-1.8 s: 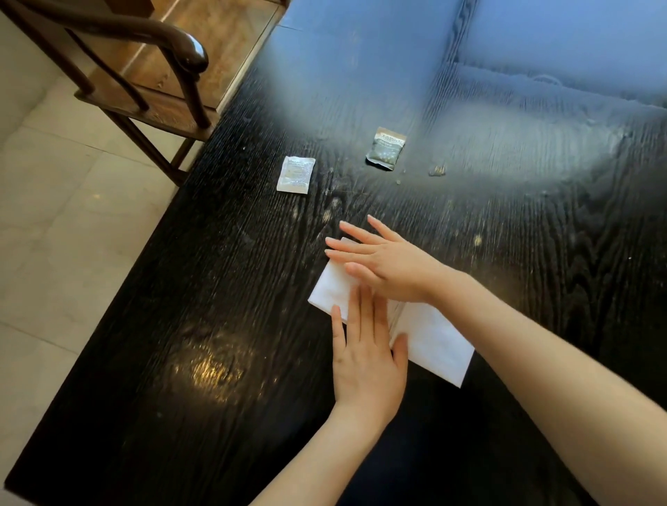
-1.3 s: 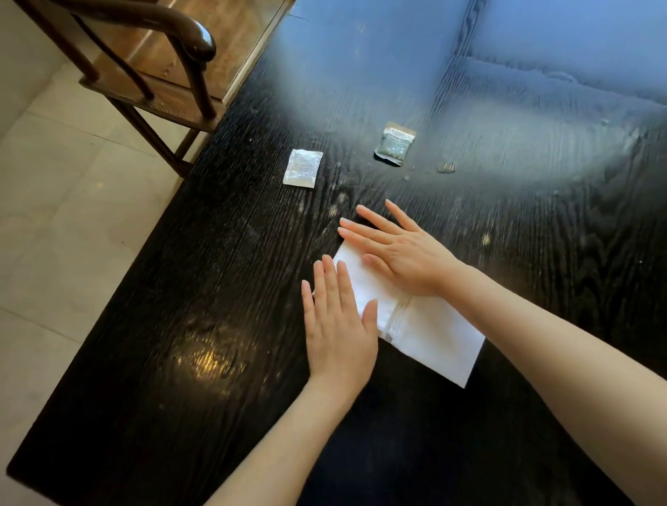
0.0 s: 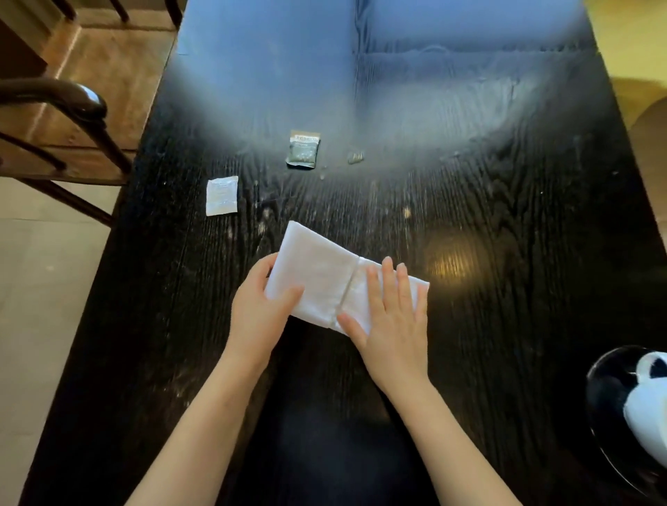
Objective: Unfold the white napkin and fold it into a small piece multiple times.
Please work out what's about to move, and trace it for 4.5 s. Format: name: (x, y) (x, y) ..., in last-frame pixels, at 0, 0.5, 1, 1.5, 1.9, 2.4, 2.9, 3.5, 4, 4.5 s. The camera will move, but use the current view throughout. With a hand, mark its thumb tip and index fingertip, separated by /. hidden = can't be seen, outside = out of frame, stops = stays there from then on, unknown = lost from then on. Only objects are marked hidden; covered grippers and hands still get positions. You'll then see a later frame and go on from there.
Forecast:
white cloth napkin: (344, 286) (349, 294) (368, 299) (364, 300) (372, 305) (363, 303) (368, 306) (377, 320) (363, 342) (398, 348)
left hand: (303, 286)/(300, 256) (317, 277)/(330, 249) (384, 343)/(392, 304) (401, 352)/(386, 306) (366, 304)/(365, 264) (349, 288)/(342, 245) (372, 273)/(365, 284) (362, 279)/(363, 294) (333, 310)/(341, 330) (367, 327)/(368, 350)
right hand: (345, 312)/(377, 269) (377, 258)/(355, 265) (402, 252)/(386, 262) (409, 282)/(396, 266) (391, 307)/(395, 266) (364, 334)/(392, 272) (387, 318)/(393, 268) (413, 289)/(409, 310) (399, 312)/(392, 348) (461, 333)/(433, 355)

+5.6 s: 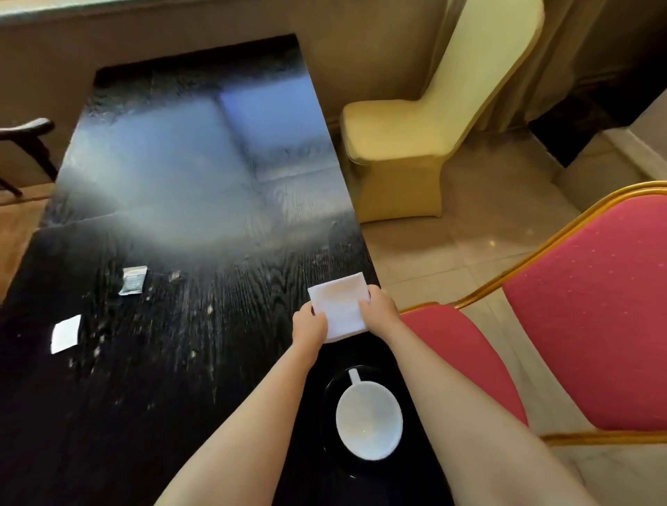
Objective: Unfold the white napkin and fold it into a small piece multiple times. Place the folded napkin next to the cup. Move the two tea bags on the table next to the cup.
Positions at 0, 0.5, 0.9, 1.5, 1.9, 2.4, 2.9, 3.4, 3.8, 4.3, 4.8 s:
white cloth napkin: (340, 307) (343, 297) (346, 296) (352, 290) stops
white and green tea bag: (66, 334) (66, 334) (66, 334) (66, 334) (66, 334) (65, 333) (44, 353) (51, 365) (57, 367) (90, 359) (201, 406)
green tea bag: (132, 281) (132, 281) (132, 281) (132, 281) (132, 281) (132, 281) (132, 281) (132, 281) (129, 286) (90, 361) (207, 408)
left hand: (318, 316)/(324, 308) (323, 313)/(316, 292) (304, 303)/(300, 287) (127, 354)/(125, 341) (33, 388)/(19, 364) (37, 399)/(33, 380) (19, 377)/(2, 353) (38, 363)/(55, 353) (42, 367)/(62, 357) (86, 355)/(108, 344) (191, 404)/(196, 382)
right hand: (367, 302)/(362, 301) (375, 301)/(366, 293) (371, 291)/(370, 270) (213, 329)/(229, 312) (106, 344)/(124, 322) (66, 343)/(74, 321) (49, 353)/(52, 357) (105, 299)/(124, 291) (136, 293)/(136, 288) (74, 380)/(88, 356) (222, 413)/(220, 405)

